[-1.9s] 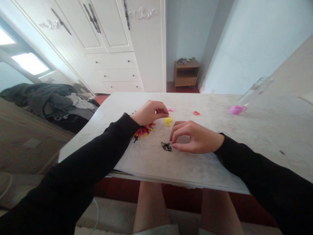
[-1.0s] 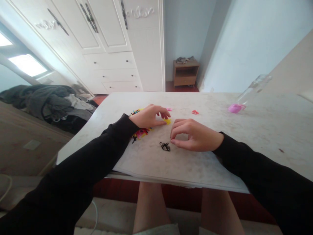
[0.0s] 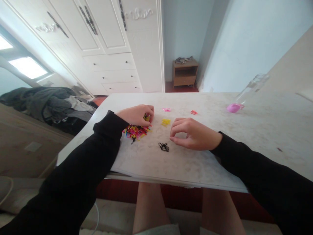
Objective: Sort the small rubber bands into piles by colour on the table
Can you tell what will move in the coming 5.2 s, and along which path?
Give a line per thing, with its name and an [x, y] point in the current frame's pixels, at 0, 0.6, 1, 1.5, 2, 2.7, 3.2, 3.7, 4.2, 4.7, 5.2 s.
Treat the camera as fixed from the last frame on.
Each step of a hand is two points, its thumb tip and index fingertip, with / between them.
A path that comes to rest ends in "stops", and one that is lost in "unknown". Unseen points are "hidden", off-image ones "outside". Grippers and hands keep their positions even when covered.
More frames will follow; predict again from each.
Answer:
red rubber band: hidden [151, 121] [161, 122] [167, 121] [196, 108] [194, 112] hidden hidden hidden hidden hidden
red rubber band: hidden hidden hidden hidden hidden hidden hidden hidden [154, 115] [159, 113] [164, 116]
left hand: [151, 124]/[148, 125] [152, 120]/[149, 121] [163, 120]/[160, 120] [165, 118]/[163, 118] [157, 115]/[159, 114] [150, 120]/[150, 123] [152, 128]/[150, 126] [155, 122]/[151, 122] [156, 115]/[153, 115] [163, 115]/[157, 111] [166, 119]/[162, 113]
right hand: [171, 139]/[175, 144] [172, 138]/[175, 144] [172, 134]/[164, 130] [173, 130]/[166, 127] [199, 109]/[197, 109] [198, 110]/[195, 112] [194, 111]/[194, 111] [193, 111]/[194, 112] [193, 111]/[193, 113] [188, 114]/[185, 116] [177, 132]/[163, 123]

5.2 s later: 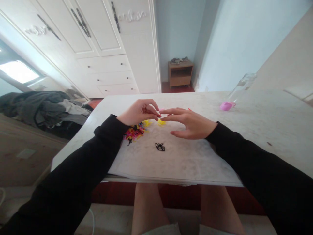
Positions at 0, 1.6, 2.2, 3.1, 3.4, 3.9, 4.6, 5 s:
red rubber band: [159, 116] [179, 102] [190, 111] hidden hidden hidden hidden hidden
black rubber band: [157, 118] [161, 152] stops
yellow rubber band: hidden hidden hidden hidden [147, 119] [151, 118] [153, 118] [160, 118]
left hand: [161, 119]/[157, 113] [165, 139]/[167, 140] [153, 115]/[152, 117] [145, 121]/[145, 122] [145, 119]/[144, 120] [144, 117]/[144, 117] [155, 116]/[155, 116] [160, 120]/[159, 119]
right hand: [173, 132]/[159, 123] [185, 105]/[180, 105] [194, 104]/[193, 110] [193, 104]/[192, 108] [192, 104]/[192, 109] stops

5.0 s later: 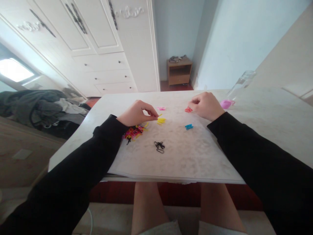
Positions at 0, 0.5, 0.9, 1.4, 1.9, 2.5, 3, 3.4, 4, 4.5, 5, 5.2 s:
pink rubber band: hidden hidden [149, 116] [153, 112] [157, 108] [162, 109] hidden hidden hidden hidden hidden hidden
pink rubber band: hidden hidden hidden hidden hidden hidden hidden [145, 127] [150, 120] [158, 115] [158, 114] [162, 108]
left hand: [159, 119]/[158, 118] [150, 112]/[151, 113] [148, 117]/[148, 117] [153, 113]/[151, 114] [154, 109]/[155, 111] [145, 122]/[149, 125] [144, 129]/[143, 128] [144, 129]/[141, 129] [151, 121]/[147, 122] [156, 117]/[156, 116] [157, 116]/[157, 115] [154, 106]/[154, 107]
right hand: [190, 104]/[191, 110] [190, 105]/[191, 110] [189, 105]/[191, 111] [189, 105]/[190, 110] [189, 106]/[189, 111] [186, 107]/[187, 112] [186, 107]/[187, 112] [186, 107]/[186, 112] [185, 108]/[186, 113] [170, 129]/[161, 124] [167, 126]/[156, 118] [169, 119]/[162, 111]

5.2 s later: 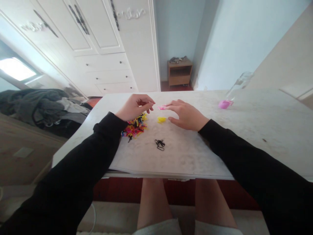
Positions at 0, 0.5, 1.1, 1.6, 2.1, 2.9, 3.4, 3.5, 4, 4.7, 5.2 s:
red rubber band: hidden hidden hidden hidden [142, 129] [190, 106] [189, 109] hidden hidden hidden hidden
left hand: [155, 106]/[155, 106] [152, 105]/[152, 107] [152, 106]/[153, 106] [151, 106]/[153, 107] [152, 106]/[153, 108] [151, 107]/[153, 108] [151, 106]/[153, 108] [151, 106]/[153, 108] [144, 98]/[146, 100] [142, 128]/[144, 125] [145, 129]/[147, 128]
right hand: [169, 118]/[162, 110] [167, 114]/[162, 111] [148, 138]/[143, 140] [144, 142]/[140, 137] [144, 142]/[141, 137] [185, 98]/[193, 109] [187, 95]/[193, 107] [188, 93]/[193, 106] [185, 92]/[183, 109] [183, 97]/[183, 113] [180, 100]/[179, 118]

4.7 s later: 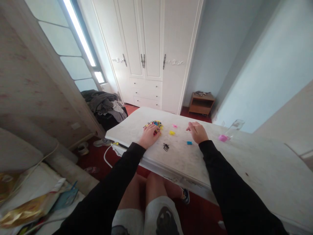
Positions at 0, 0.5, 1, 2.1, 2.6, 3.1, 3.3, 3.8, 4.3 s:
blue rubber band: hidden hidden hidden hidden [163, 128] [182, 132] [183, 134] [192, 137] [188, 142]
left hand: [158, 133]/[160, 132] [160, 134]/[161, 134] [160, 134]/[161, 133] [157, 132]/[160, 132] [162, 130]/[164, 129] [184, 134]/[184, 133] [184, 136]/[184, 135] [154, 130]/[156, 129] [154, 137]/[156, 132]
right hand: [188, 121]/[187, 132] [186, 122]/[183, 134] [187, 123]/[184, 134] [181, 127]/[179, 131] [183, 132]/[183, 135] [183, 135]/[183, 133] [181, 137]/[183, 135] [192, 135]/[193, 137] [189, 140]/[190, 141]

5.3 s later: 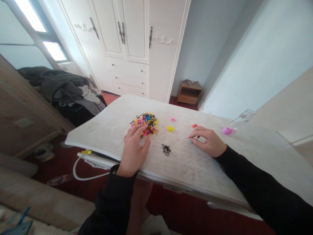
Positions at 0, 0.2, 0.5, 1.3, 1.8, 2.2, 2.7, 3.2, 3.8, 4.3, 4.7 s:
red rubber band: [147, 127] [162, 131] [177, 137] [197, 126] [195, 126] hidden hidden hidden hidden hidden hidden
left hand: [147, 136]/[150, 126] [157, 144]/[165, 133] [168, 153]/[181, 141] [168, 147]/[171, 133] [142, 131]/[146, 128] [138, 138]/[141, 133] [142, 135]/[144, 134] [140, 133]/[143, 132] [137, 133]/[141, 134] [136, 133]/[138, 133] [134, 132]/[136, 131]
right hand: [192, 138]/[190, 140] [189, 140]/[185, 140] [184, 152]/[174, 143] [199, 126]/[198, 128] [199, 126]/[197, 128] [197, 127]/[196, 131] [196, 128]/[195, 132] [195, 129]/[195, 133] [195, 130]/[194, 134] [194, 131]/[194, 135] [193, 132]/[193, 135]

